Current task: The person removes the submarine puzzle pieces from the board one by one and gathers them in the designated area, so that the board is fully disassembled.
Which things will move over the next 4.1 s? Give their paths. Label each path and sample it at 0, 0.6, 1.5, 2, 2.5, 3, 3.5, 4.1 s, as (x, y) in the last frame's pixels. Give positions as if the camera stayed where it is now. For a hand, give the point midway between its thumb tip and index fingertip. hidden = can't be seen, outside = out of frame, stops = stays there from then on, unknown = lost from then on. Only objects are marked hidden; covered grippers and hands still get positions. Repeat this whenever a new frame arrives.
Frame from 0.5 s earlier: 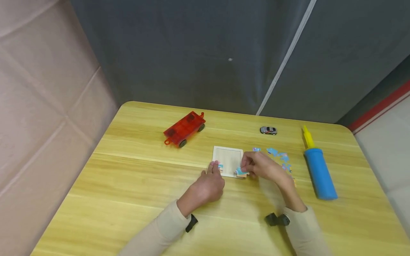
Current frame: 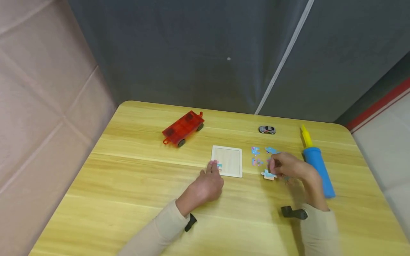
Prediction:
blue and orange corner puzzle piece: (219, 167) (219, 167) (219, 167) (217, 166) (218, 166) (218, 166) (223, 167) (258, 174)
left hand: (217, 181) (217, 181) (219, 183) (210, 164) (213, 169) stops
right hand: (272, 174) (278, 175) (221, 168) (217, 166) (218, 165) (218, 165) (225, 161) (258, 170)

